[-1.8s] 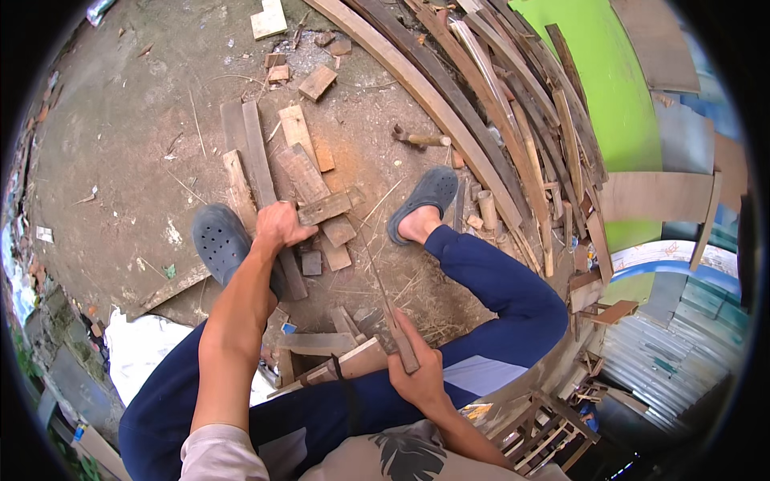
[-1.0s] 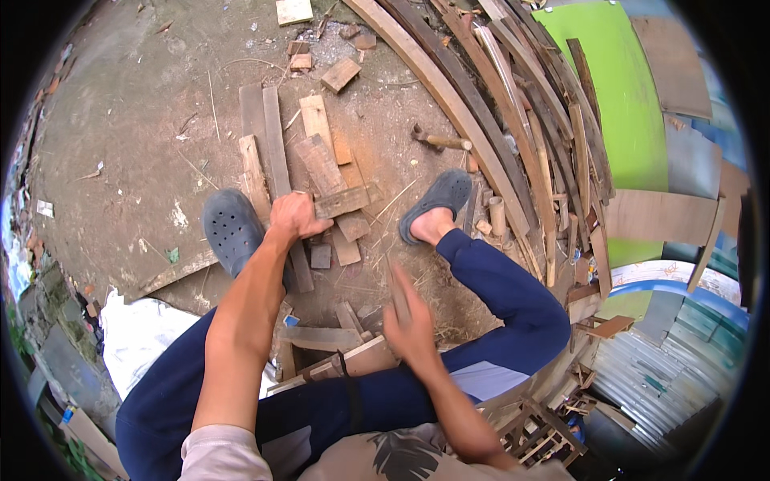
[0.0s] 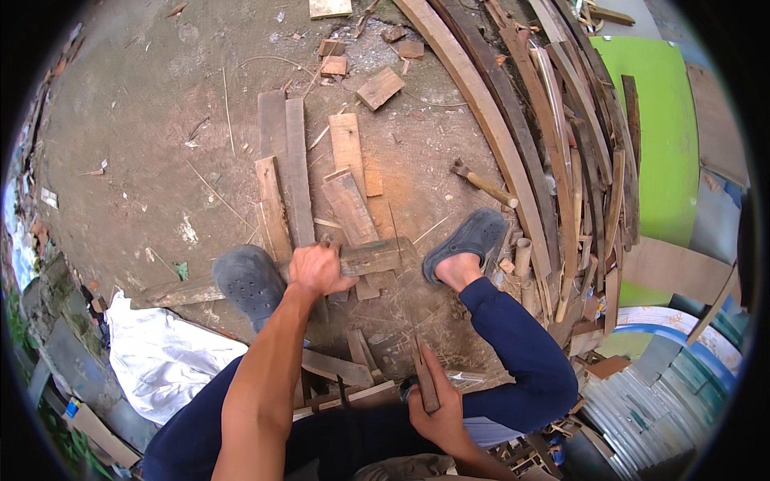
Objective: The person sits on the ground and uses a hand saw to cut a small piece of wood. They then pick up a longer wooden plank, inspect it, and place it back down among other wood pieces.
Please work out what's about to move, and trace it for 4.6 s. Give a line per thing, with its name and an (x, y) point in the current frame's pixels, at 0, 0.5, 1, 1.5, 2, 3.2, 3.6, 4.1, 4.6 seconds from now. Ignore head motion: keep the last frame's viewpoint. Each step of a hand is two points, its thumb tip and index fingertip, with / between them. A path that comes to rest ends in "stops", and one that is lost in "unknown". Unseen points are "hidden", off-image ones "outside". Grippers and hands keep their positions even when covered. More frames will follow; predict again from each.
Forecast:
hand saw with wooden handle: (415, 337) (419, 380) (417, 369) (404, 289) (401, 284) (456, 331) (456, 345) (468, 351) (458, 345)
long weathered wooden plank: (356, 261) (350, 245) (351, 243) (353, 258) (351, 252) (313, 261) (347, 245) (347, 227) (339, 217)
left hand: (354, 279)/(331, 254) (350, 266)/(324, 245) (349, 263)/(322, 244) (352, 276)/(328, 256) (350, 272)/(330, 245) (408, 231)/(382, 220) (357, 265)/(327, 233) (356, 249)/(323, 206) (345, 234)/(326, 192)
right hand: (420, 389)/(430, 347) (415, 429)/(430, 391) (415, 399)/(426, 359) (402, 325)/(417, 288) (400, 319)/(412, 285) (452, 387)/(470, 362) (446, 391)/(465, 365) stops

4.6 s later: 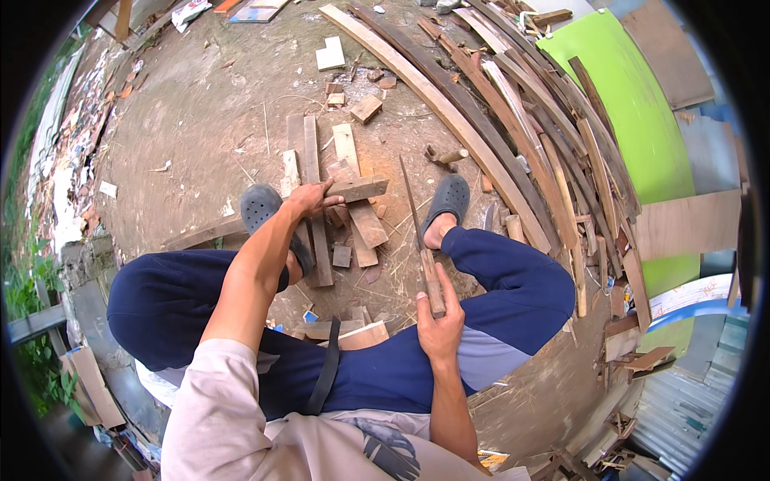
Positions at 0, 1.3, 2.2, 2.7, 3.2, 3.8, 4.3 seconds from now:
hand saw with wooden handle: (419, 236) (399, 231) (392, 255) (388, 241) (379, 200) (382, 227) (379, 221)
long weathered wooden plank: (340, 194) (356, 197) stops
left hand: (344, 202)/(332, 179) (354, 199)/(335, 192) (359, 195)/(327, 207) (360, 191)/(326, 204) stops
right hand: (423, 296)/(438, 266) (407, 295)/(422, 265) (390, 287)/(401, 248) (390, 288)/(401, 253) (377, 239)/(387, 207) (386, 279)/(396, 243) (383, 280)/(393, 241)

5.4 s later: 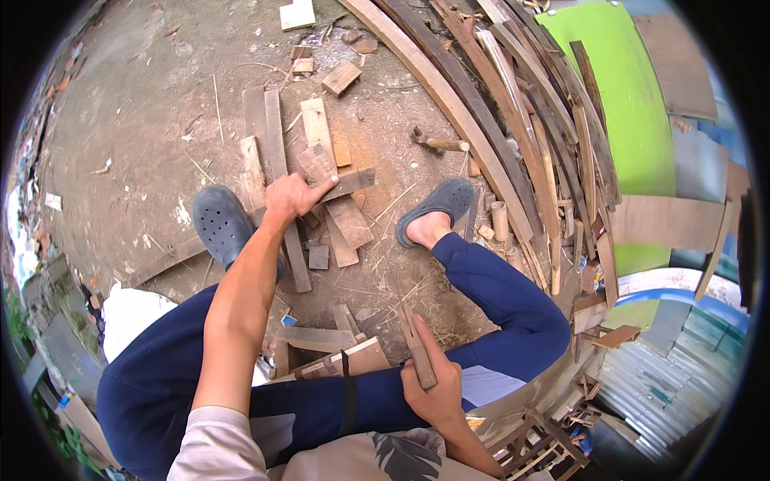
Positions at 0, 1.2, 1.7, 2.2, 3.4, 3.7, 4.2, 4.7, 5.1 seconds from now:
hand saw with wooden handle: (405, 313) (358, 183) (358, 180) (361, 187) (398, 295) (357, 175) (354, 165) (356, 174) (369, 211)
right hand: (406, 353)/(415, 305) (363, 232)/(371, 194) (365, 236)/(375, 197) (366, 235)/(374, 197) (404, 346)/(415, 301) (362, 215)/(371, 178) (361, 216)/(371, 181) (362, 219)/(374, 180) (373, 256)/(381, 212)

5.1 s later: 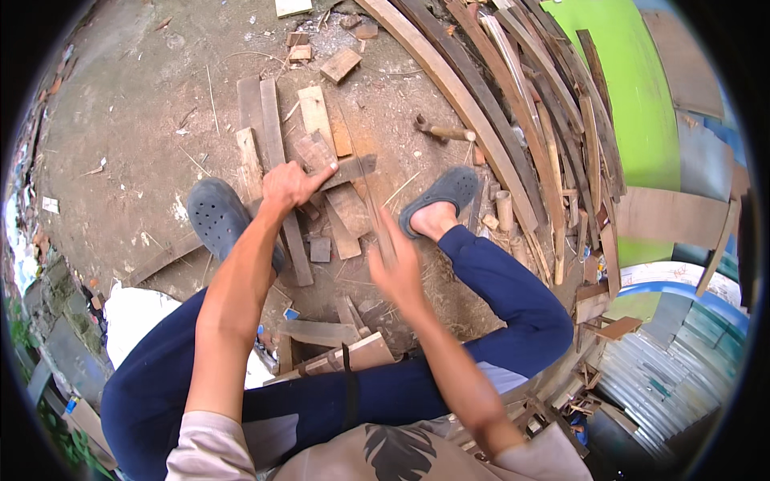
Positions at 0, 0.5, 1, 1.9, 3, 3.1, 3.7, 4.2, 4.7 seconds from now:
hand saw with wooden handle: (372, 204) (363, 182) (348, 261) (440, 298) (397, 260) (396, 265) (379, 217) (371, 195) (367, 181)
long weathered wooden plank: (339, 173) (338, 173) (335, 158) (334, 148) (334, 170) stops
left hand: (336, 169)/(292, 185) (335, 168)/(292, 184) (330, 154)/(289, 172) (352, 156)/(332, 132) (332, 168)/(290, 186) stops
right hand: (377, 252)/(384, 206) (376, 239)/(381, 194) (355, 364)/(348, 326) (437, 326)/(450, 294) (413, 339)/(426, 302) (409, 328)/(418, 287) (386, 251)/(390, 206) (378, 236)/(383, 190) (379, 235)/(385, 189)

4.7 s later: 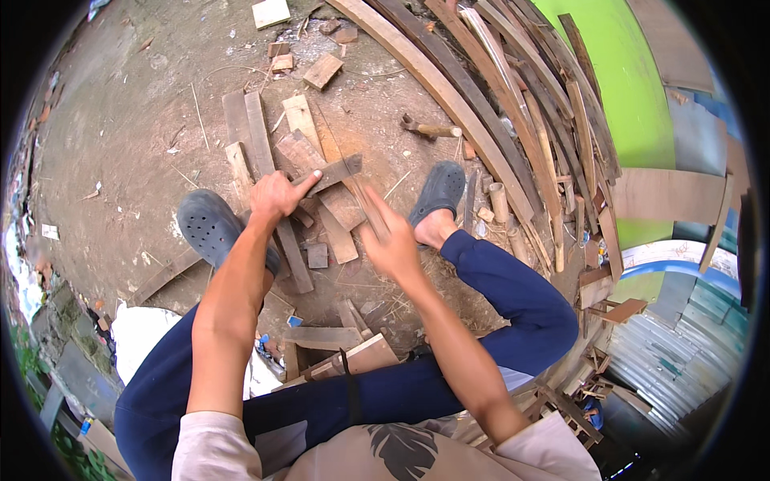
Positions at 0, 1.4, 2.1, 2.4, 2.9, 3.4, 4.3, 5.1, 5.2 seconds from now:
hand saw with wooden handle: (355, 186) (423, 290) (421, 237) (415, 236) (398, 223) (366, 183) stops
long weathered wooden plank: (325, 178) (321, 182) (311, 158) (308, 150) (317, 162) (307, 168) (303, 175) stops
machete: (469, 202) (469, 202) (469, 202) (469, 202) (469, 202) (469, 202) (470, 201) (352, 184) (355, 181)
left hand: (319, 176)/(282, 195) (317, 177)/(279, 194) (334, 166)/(311, 154) (328, 145)/(308, 146) (323, 206)/(300, 160) (326, 213)/(288, 159) (330, 223)/(286, 166) (304, 171)/(271, 188) (301, 173)/(272, 186)
right hand: (371, 239)/(374, 193) (425, 331)/(431, 289) (407, 289)/(418, 250) (404, 290)/(415, 250) (381, 294)/(381, 238) (382, 253)/(376, 223) (464, 238)/(473, 240) (362, 224)/(366, 220) (355, 222)/(361, 218)

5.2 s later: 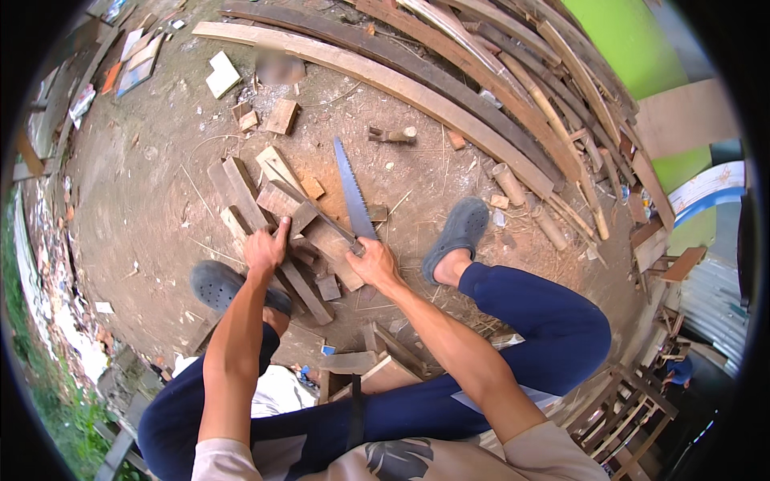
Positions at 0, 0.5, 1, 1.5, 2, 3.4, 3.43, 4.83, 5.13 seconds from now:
machete: (325, 216) (314, 199) (312, 200) (304, 191) (311, 204) (323, 207) (320, 198) (310, 195) (321, 190)

